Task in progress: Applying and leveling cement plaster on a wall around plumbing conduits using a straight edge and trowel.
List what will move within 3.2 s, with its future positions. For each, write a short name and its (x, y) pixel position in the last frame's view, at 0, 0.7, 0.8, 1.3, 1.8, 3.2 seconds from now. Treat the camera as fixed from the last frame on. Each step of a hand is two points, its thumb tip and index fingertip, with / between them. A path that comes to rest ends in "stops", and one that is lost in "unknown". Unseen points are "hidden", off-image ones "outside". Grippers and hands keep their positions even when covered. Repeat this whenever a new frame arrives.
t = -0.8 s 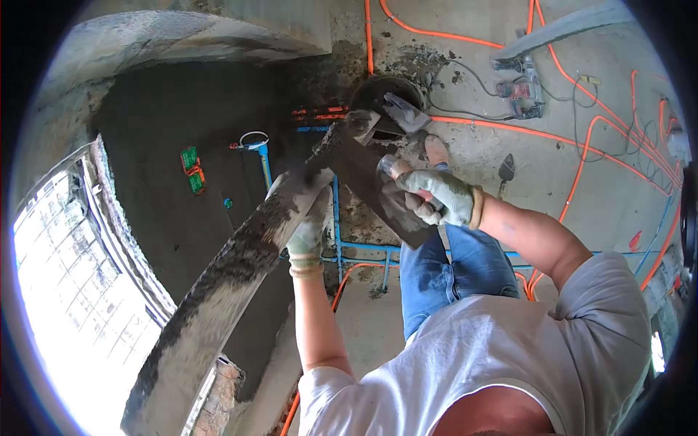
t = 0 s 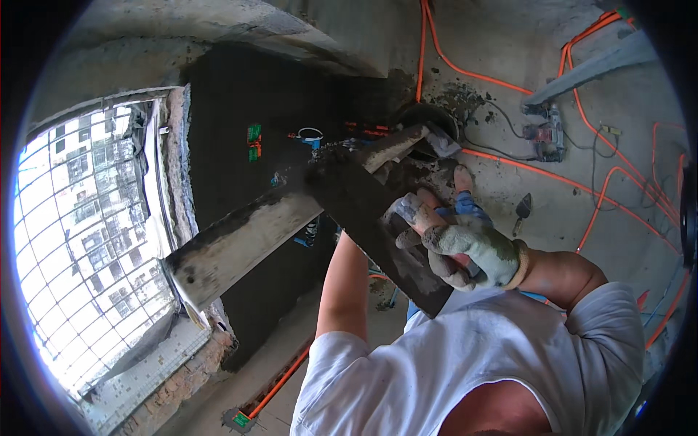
long metal straight edge: (300, 202) (319, 199) (315, 200) (282, 258) (331, 367) (422, 361)
rectangular plastering trowel: (380, 229) (422, 170) (430, 164) (477, 175) (561, 198) (474, 248)
left hand: (377, 191)/(373, 185) (389, 166)/(379, 158) (388, 167)/(374, 159) (341, 226)/(320, 212) (325, 384)/(324, 378) (419, 379)/(419, 375)
right hand: (466, 190)/(415, 238) (460, 157)/(439, 159) (455, 146)/(439, 147) (499, 159)/(485, 161) (552, 181)/(555, 187) (478, 245)/(484, 248)

